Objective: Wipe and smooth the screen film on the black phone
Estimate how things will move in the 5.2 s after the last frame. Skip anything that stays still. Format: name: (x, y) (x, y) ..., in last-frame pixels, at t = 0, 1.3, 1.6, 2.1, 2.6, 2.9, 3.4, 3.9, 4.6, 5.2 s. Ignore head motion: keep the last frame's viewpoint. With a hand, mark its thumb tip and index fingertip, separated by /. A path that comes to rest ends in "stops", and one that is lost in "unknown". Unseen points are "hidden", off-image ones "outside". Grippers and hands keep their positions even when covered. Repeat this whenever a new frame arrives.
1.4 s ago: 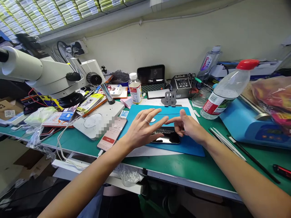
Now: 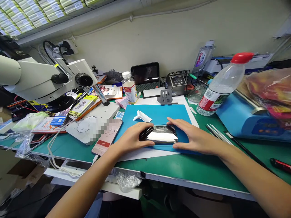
white cleaning cloth: (142, 116) (142, 116) (142, 116) (142, 116) (142, 116) (142, 116) (145, 117) (140, 122) (143, 129) (171, 129)
left hand: (154, 143)/(155, 126) (144, 141)/(146, 124) (144, 141)/(145, 125) (145, 141)/(146, 125) (144, 143)/(145, 123) (144, 142)/(145, 124) (143, 121)/(144, 120) (134, 124)/(134, 125) (142, 133)/(142, 137) (169, 130)/(169, 134)
right hand: (172, 146)/(166, 117) (173, 144)/(165, 120) (173, 143)/(165, 120) (172, 143)/(165, 120) (173, 142)/(165, 120) (173, 143)/(165, 120) (177, 131)/(168, 117) (184, 127)/(168, 117) (182, 127)/(167, 117) (185, 126)/(167, 116)

